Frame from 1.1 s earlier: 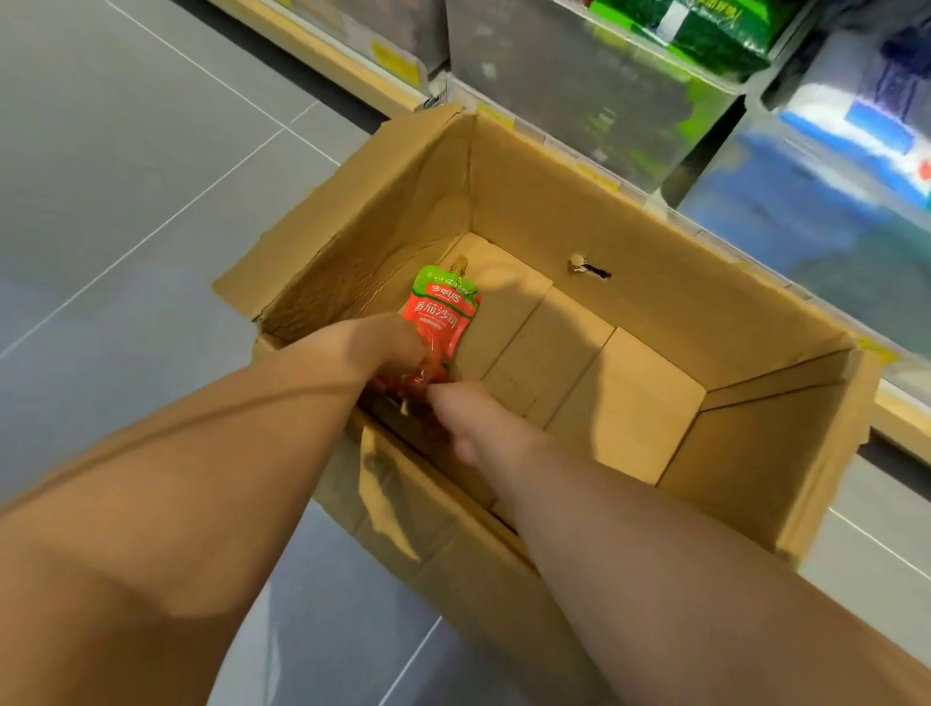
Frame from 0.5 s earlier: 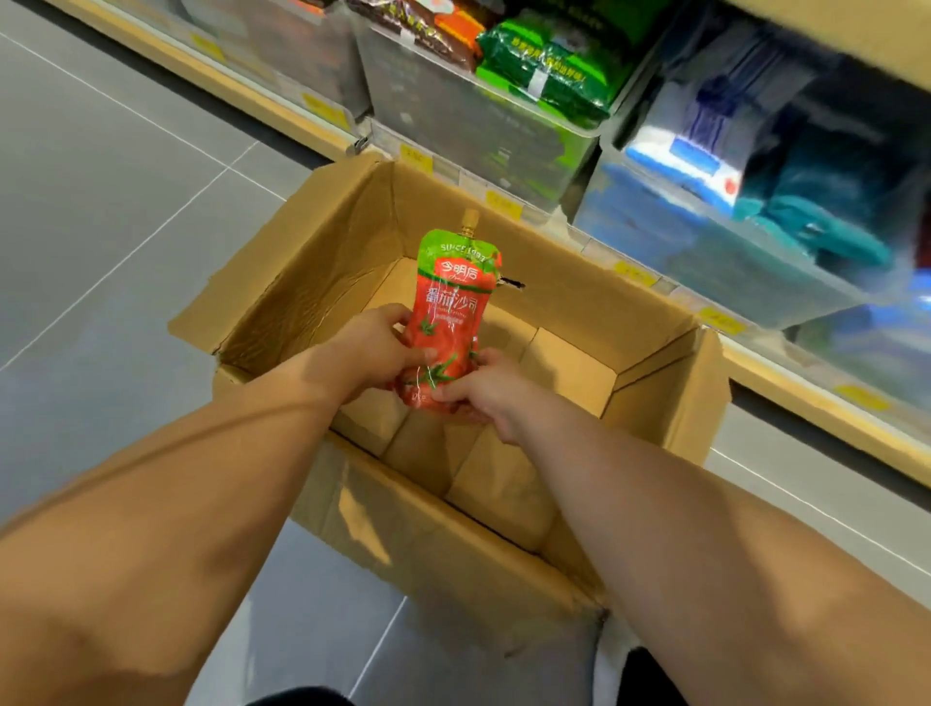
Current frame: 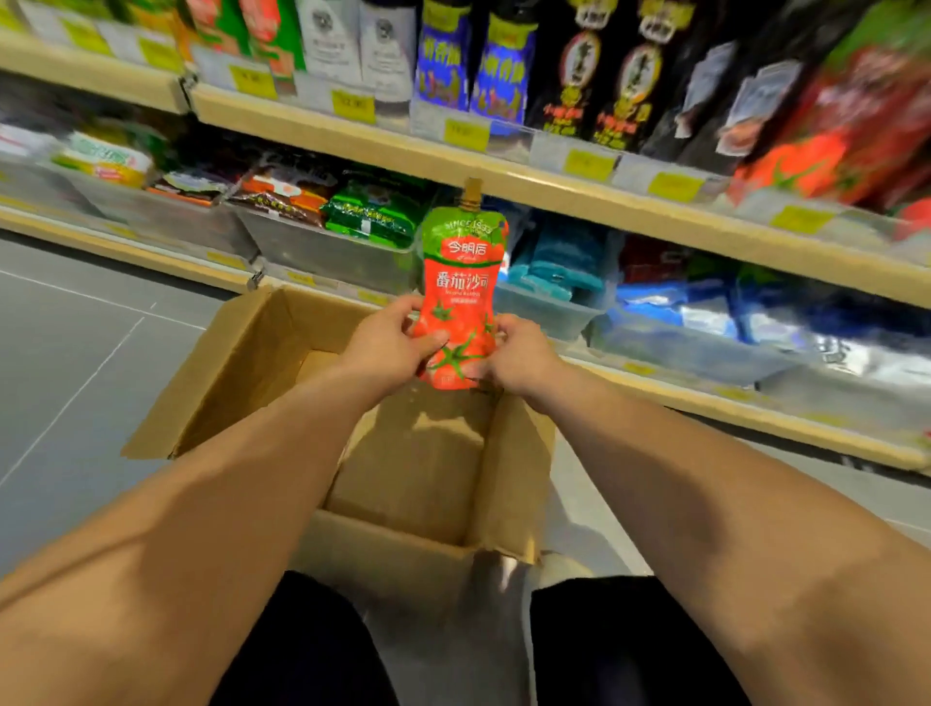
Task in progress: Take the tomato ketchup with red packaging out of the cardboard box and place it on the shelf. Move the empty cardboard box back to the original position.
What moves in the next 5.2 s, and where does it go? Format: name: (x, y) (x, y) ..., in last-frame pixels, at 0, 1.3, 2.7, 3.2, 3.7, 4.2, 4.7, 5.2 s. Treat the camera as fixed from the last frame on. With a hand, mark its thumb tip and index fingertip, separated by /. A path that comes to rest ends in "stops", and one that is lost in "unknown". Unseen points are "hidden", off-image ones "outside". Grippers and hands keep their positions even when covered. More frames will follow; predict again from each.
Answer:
red ketchup pouch with green top: (460, 296) outside outside outside outside outside outside hidden
open brown cardboard box: (371, 434) (371, 434) (371, 434) (378, 433) (377, 428) (261, 391) hidden hidden
left hand: (449, 334)/(441, 311) outside (425, 331)/(400, 293) (331, 477)/(238, 517) (323, 496)/(262, 494) (95, 500)/outside unknown
right hand: (457, 372)/(468, 333) outside (524, 300)/(523, 275) (461, 373)/(463, 324) (473, 342)/(464, 327) (475, 294)/(456, 271) unknown

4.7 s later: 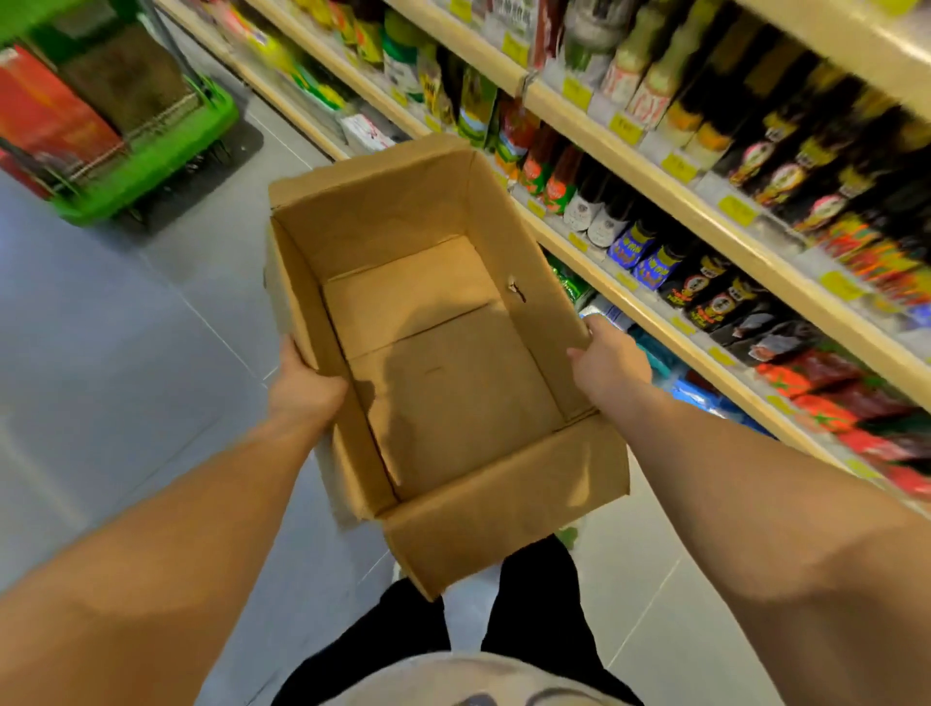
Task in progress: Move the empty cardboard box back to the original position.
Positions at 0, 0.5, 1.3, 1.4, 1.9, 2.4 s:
open brown cardboard box: (441, 357) (346, 254) (256, 93) (236, 85) (235, 126) (272, 176)
left hand: (345, 376)/(304, 338) (265, 333)/(208, 291) (169, 139)/(144, 138) (153, 128)/(130, 124) (168, 157)/(144, 154) (227, 205)/(210, 197)
right hand: (572, 345)/(577, 328) (485, 227)/(485, 209) (349, 45)/(344, 48) (327, 36)/(317, 42) (285, 68)/(286, 77) (314, 141)/(313, 141)

